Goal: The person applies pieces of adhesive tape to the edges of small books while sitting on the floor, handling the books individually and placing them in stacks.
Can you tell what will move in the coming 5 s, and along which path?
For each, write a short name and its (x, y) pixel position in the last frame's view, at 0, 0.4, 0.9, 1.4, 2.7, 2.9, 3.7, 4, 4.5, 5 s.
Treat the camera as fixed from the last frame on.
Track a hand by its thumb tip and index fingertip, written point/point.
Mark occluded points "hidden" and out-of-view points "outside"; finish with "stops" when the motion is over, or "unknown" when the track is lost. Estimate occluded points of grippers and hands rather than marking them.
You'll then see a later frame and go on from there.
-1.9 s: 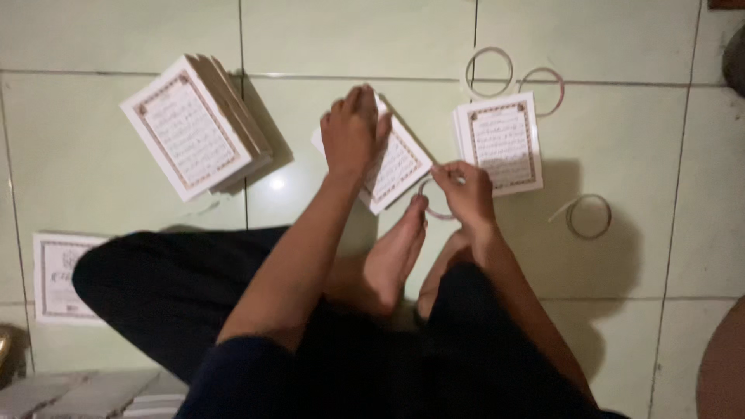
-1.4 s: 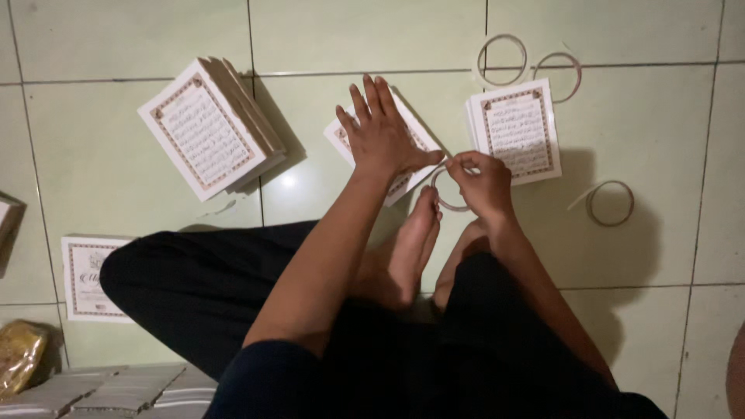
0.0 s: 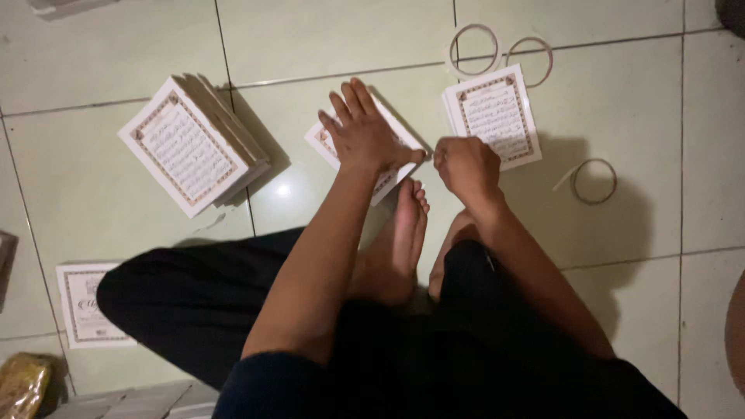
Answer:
thin white tape roll: hidden (447, 201) (467, 194) hidden hidden hidden (596, 109) (513, 129) (533, 121) (553, 113)
small white book with Arabic text: (368, 144) (375, 148) (370, 161) (381, 176) (528, 147) (516, 137) (569, 81) (519, 98) (578, 91) (505, 120)
left hand: (424, 170)/(356, 91) (384, 136)/(363, 102) (365, 130)/(353, 98) (382, 172)/(381, 146) (381, 190)/(366, 172) (369, 194)/(346, 179) (363, 216)/(346, 204) (354, 220)/(338, 207) (353, 222)/(346, 212) (411, 252)/(405, 230)
right hand: (442, 168)/(438, 167) (428, 189)/(439, 177) (437, 190)/(447, 172) (419, 182)/(432, 157) (573, 137)/(589, 145) (545, 137)/(567, 136) (562, 116)/(592, 128) (497, 142)/(516, 138) (639, 96)/(663, 107) (542, 136)/(546, 131)

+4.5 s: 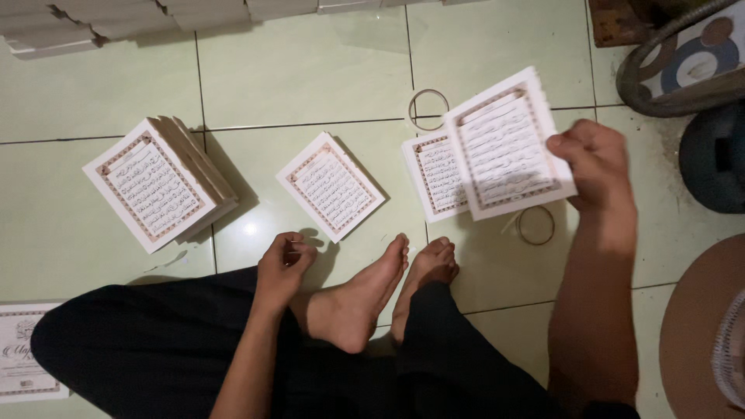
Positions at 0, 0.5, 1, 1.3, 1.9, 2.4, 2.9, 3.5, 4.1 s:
thin white tape roll: (476, 169) (492, 163) (491, 156) hidden hidden hidden (508, 217) hidden hidden
small white book with Arabic text: (508, 145) (453, 167) (446, 171) (447, 180) (469, 186) (458, 193) hidden hidden hidden
small stack of white books: (443, 175) (443, 175) (445, 173) (455, 181) (488, 164) (478, 175) (381, 214) (255, 232) (93, 341)
left hand: (314, 257)/(307, 247) (368, 286)/(363, 265) (434, 172)/(401, 175) (457, 178)/(401, 182) (451, 209)/(442, 163) (429, 213)/(434, 170) (338, 180)/(375, 163) (299, 177)/(318, 185) (253, 224)/(284, 242)
right hand: (555, 151)/(572, 161) (484, 181)/(488, 177) (466, 161)/(484, 167) (455, 196)/(472, 194) (472, 212)/(492, 186) (465, 219)/(490, 189) (528, 226)/(534, 205) (434, 207)/(343, 212) (380, 291)/(356, 231)

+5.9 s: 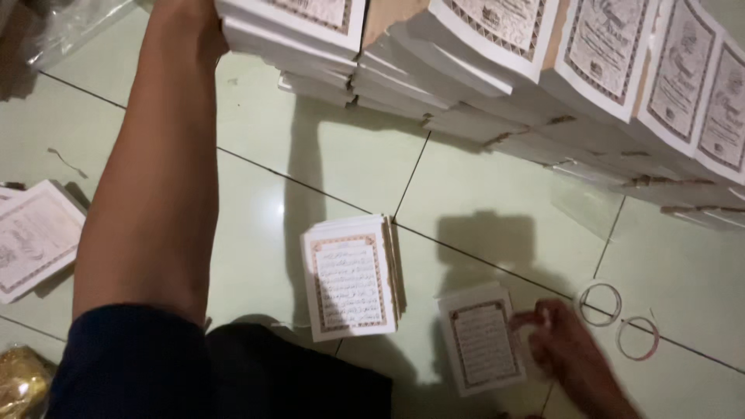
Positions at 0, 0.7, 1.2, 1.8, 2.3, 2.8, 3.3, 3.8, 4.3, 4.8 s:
thin white tape roll: hidden (432, 197) (472, 274) (494, 284) (545, 311) (537, 341) (531, 353) (526, 330) (535, 349) (533, 366)
small stack of white books: hidden outside (300, 6) (298, 19) outside outside outside outside hidden hidden
small white book with Arabic text: (483, 342) (483, 342) (483, 342) (483, 342) (483, 342) (484, 325) (479, 325) (480, 313) (481, 317) (476, 332)
right hand: (531, 338)/(533, 335) (405, 247)/(416, 214) (447, 307)/(463, 281) (473, 299)/(480, 285) (524, 315)/(531, 324) (515, 354)/(529, 355) (510, 369)/(519, 359) (510, 340)/(519, 333) (518, 361)/(532, 342) (519, 375)/(530, 360)

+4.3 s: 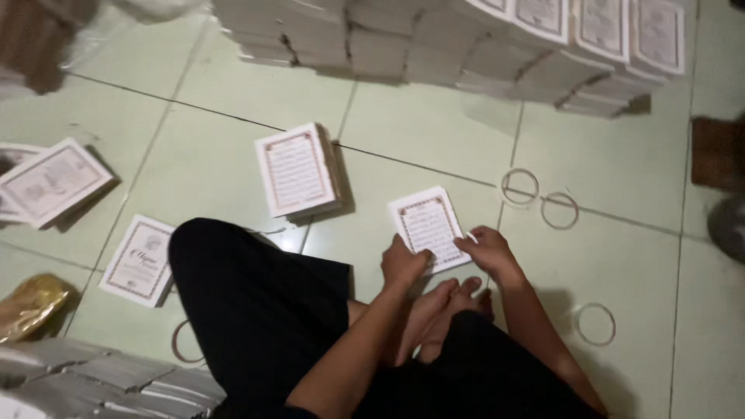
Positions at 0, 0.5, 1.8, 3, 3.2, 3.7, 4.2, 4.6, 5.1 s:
thin white tape roll: (471, 239) (470, 250) (468, 281) (467, 303) stops
small white book with Arabic text: (430, 230) (427, 243) stops
left hand: (433, 260)/(412, 248) (419, 265)/(396, 250) (463, 252)/(465, 243) (443, 207)/(446, 206) stops
right hand: (456, 246)/(473, 240) (457, 256)/(470, 250) (466, 274)/(473, 267) (471, 283)/(470, 286) stops

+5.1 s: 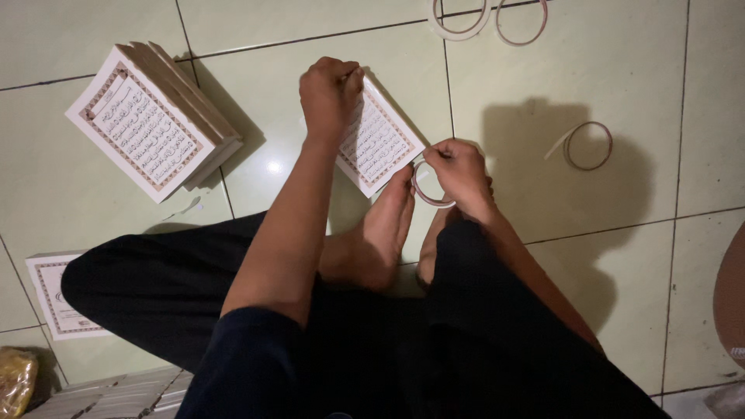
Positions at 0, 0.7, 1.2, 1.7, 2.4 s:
thin white tape roll: (434, 184) (435, 183) (449, 188) (454, 181) (446, 179)
left hand: (358, 78)/(362, 82) (408, 137)/(354, 71) (408, 139)/(354, 72) (400, 130)/(361, 72) (355, 80)/(359, 83)
right hand: (430, 157)/(428, 165) (428, 158)/(425, 157) (448, 157)/(446, 158) (449, 153)/(452, 153) (433, 152)/(435, 155)

